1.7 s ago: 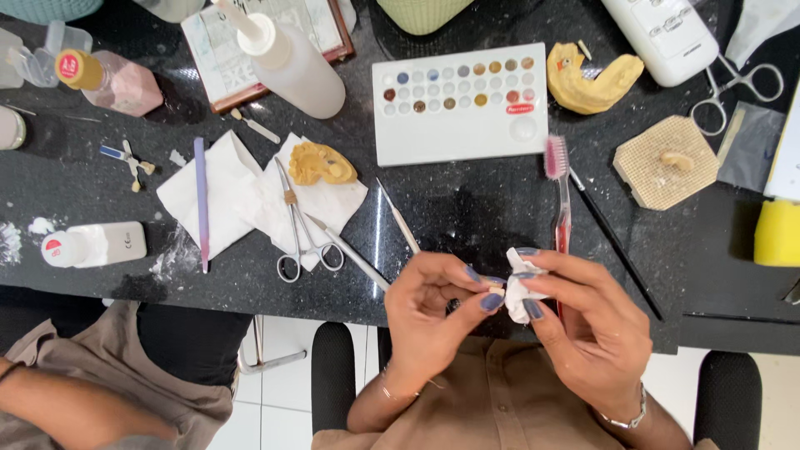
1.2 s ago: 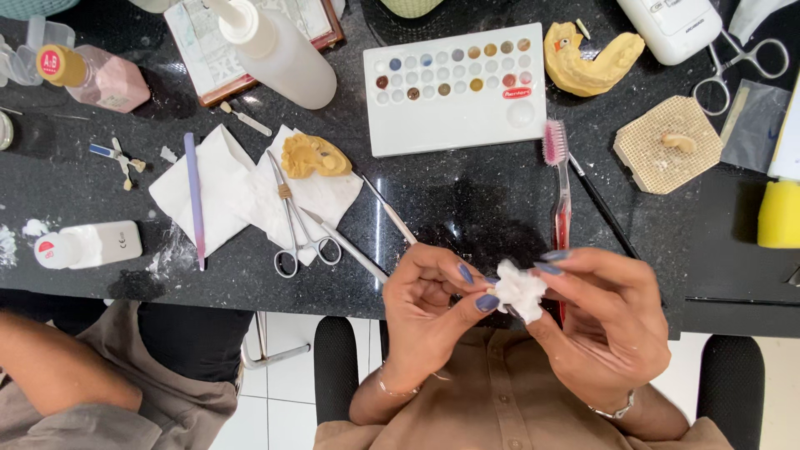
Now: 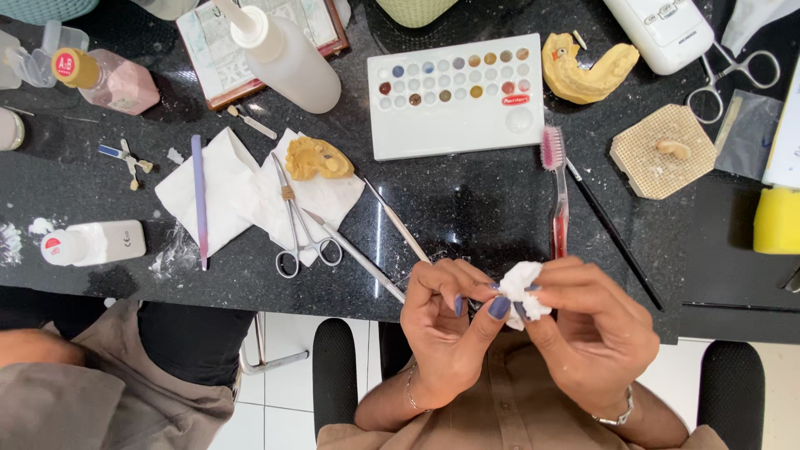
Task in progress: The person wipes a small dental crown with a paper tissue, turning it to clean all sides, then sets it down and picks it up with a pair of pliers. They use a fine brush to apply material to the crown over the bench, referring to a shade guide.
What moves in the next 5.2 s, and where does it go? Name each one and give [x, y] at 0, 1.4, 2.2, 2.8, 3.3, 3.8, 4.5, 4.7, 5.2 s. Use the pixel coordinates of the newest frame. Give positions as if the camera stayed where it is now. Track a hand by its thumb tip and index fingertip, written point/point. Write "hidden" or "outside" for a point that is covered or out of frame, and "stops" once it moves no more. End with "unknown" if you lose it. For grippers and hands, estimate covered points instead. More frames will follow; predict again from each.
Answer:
crumpled white paper tissue: [521, 290] [497, 305] [502, 302] [501, 303] [513, 320] [510, 311] [516, 310] [524, 308] [515, 322]
left hand: [502, 303]/[459, 299] [480, 292]/[447, 286] [483, 311]/[446, 296] [490, 310]/[450, 308] [494, 320]/[453, 320] [493, 307]/[455, 312] [500, 301]/[464, 311] [505, 312]/[467, 320] [494, 323]/[454, 332]
right hand: [521, 307]/[537, 292] [500, 305]/[520, 290] [508, 311]/[529, 303] [512, 313]/[526, 303] [512, 327]/[533, 324] [509, 317]/[529, 310] [518, 313]/[536, 306] [526, 315]/[542, 308] [519, 330]/[539, 319]

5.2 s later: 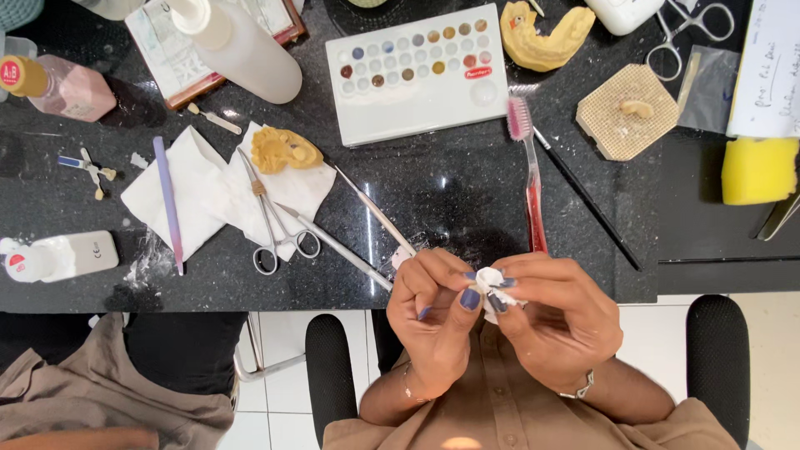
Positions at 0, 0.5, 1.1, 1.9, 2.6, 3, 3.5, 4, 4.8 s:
crumpled white paper tissue: [492, 286] [511, 297] [509, 299] [524, 286] [497, 262] [487, 273] [490, 283] [503, 311] [498, 302]
small ivory dental crown: hidden [488, 300] [490, 307] [494, 318] hidden hidden hidden hidden hidden
left hand: [471, 289]/[434, 303] [481, 300]/[441, 294] [488, 305]/[446, 298] [493, 318]/[478, 263] [467, 280]/[458, 256] [459, 260]/[450, 240] [475, 297]/[456, 280] [488, 331]/[456, 313] [487, 325]/[447, 309]
right hand: [497, 294]/[514, 280] [526, 300]/[524, 289] [511, 309]/[530, 296] [542, 282]/[556, 265] [525, 276]/[548, 240] [498, 300]/[496, 283] [527, 312]/[522, 301] [520, 327]/[507, 305] [519, 318]/[518, 295]

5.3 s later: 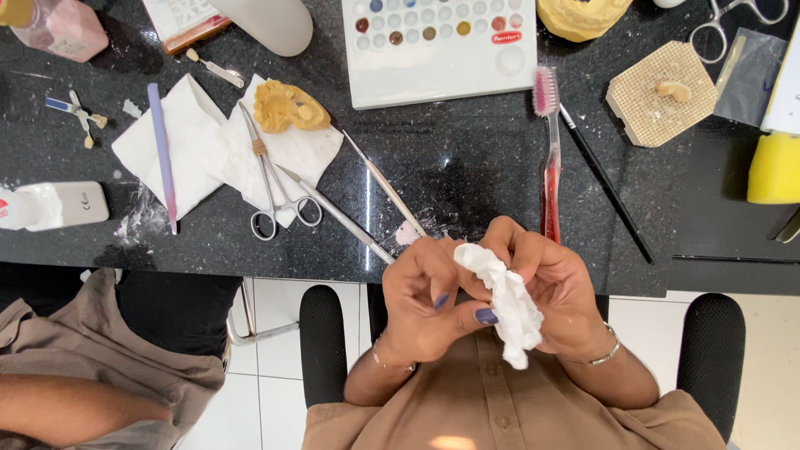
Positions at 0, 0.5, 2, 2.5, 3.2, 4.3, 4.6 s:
crumpled white paper tissue: [508, 300] [521, 294] [504, 307] [494, 292] [494, 285] [487, 250] [489, 265]
left hand: [489, 312]/[442, 297] [507, 306]/[460, 300] [489, 309]/[434, 301] [485, 298]/[429, 296] [481, 296]/[432, 301] [457, 314]/[428, 277] [463, 314]/[440, 279]
right hand: [512, 304]/[522, 291] [520, 295]/[526, 288] [509, 304]/[516, 293] [500, 294]/[508, 285] [509, 295]/[503, 278] [511, 280]/[559, 265] [523, 314]/[563, 287]

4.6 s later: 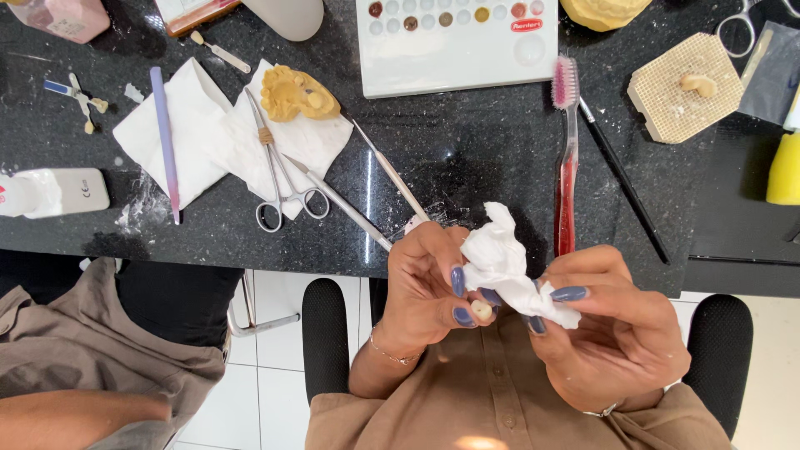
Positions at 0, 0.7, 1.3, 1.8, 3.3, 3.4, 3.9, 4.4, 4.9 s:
crumpled white paper tissue: [504, 264] [520, 280] [544, 248] [517, 248] [499, 227] [504, 215] [579, 204] [574, 225] [584, 284]
small ivory dental crown: [481, 309] [485, 322] [490, 285] hidden hidden hidden [505, 276] [509, 289] [523, 286]
left hand: [477, 314]/[453, 277] [474, 317]/[459, 284] [481, 288]/[452, 268] [483, 271]/[448, 274] [478, 252]/[440, 268] [491, 251]/[452, 267] [494, 279]/[465, 260] [497, 286]/[474, 266] [509, 287]/[491, 260]
right hand: [538, 315]/[581, 288] [563, 308]/[577, 249] [530, 283]/[601, 252] [524, 294]/[612, 273] [512, 271]/[590, 282] [516, 268]/[593, 278] [601, 245]/[652, 253] [583, 250]/[609, 256] [553, 282]/[594, 274]

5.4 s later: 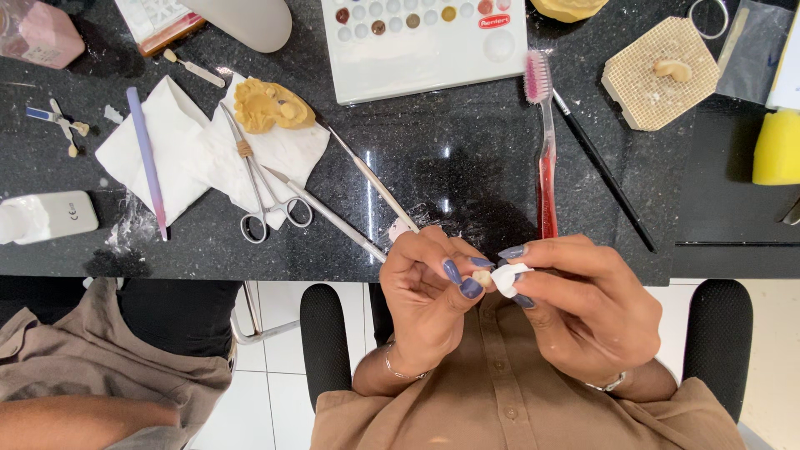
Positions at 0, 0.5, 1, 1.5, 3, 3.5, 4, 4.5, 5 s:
crumpled white paper tissue: [508, 279] [513, 301] [514, 303] [518, 298] [524, 297] [521, 299] [542, 309] [535, 318] [531, 298]
small ivory dental crown: [482, 279] [489, 291] [491, 294] [492, 291] [498, 286] [493, 285] [499, 317] [505, 313] [492, 301]
left hand: [479, 283]/[452, 268] [487, 296]/[453, 284] [486, 295]/[450, 292] [485, 292]/[445, 288] [491, 290]/[451, 285] [485, 289]/[446, 280] [487, 313]/[459, 281] [496, 315]/[464, 295] [482, 306]/[450, 285]
right hand: [510, 284]/[526, 274] [520, 307]/[530, 299] [519, 307]/[531, 297] [529, 290]/[536, 290] [542, 285]/[544, 283] [540, 282]/[541, 282] [551, 298]/[556, 278] [547, 309]/[556, 292] [541, 276]/[546, 269]

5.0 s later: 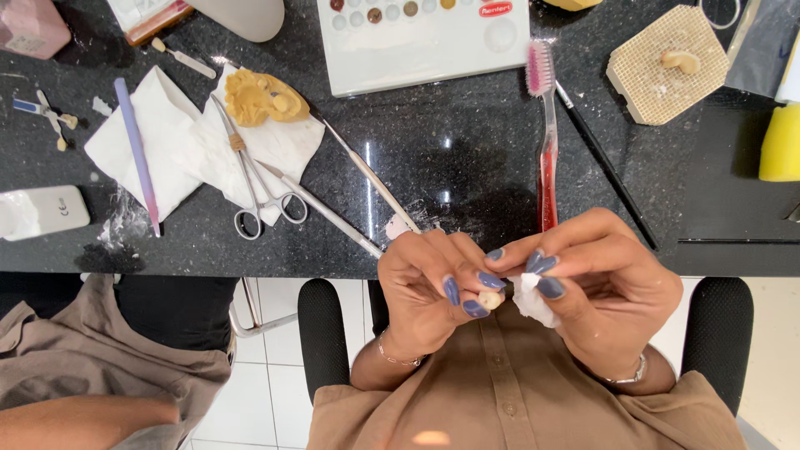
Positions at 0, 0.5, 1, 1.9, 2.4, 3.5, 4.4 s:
crumpled white paper tissue: [530, 297] [528, 297] [529, 302] [513, 320] [519, 324] [516, 323] [520, 316]
small ivory dental crown: [490, 300] [480, 302] [485, 303] [498, 310] [499, 316] [496, 313] [494, 297]
left hand: [479, 305]/[448, 284] [471, 303]/[446, 277] [473, 300]/[451, 273] [499, 310]/[469, 303] [485, 314]/[464, 294] [481, 308]/[447, 300] [476, 300]/[439, 284]
right hand: [541, 276]/[545, 267] [541, 273]/[544, 268] [538, 283]/[544, 273] [515, 311]/[534, 297] [516, 314]/[538, 301] [515, 308]/[534, 302] [514, 301]/[530, 292]

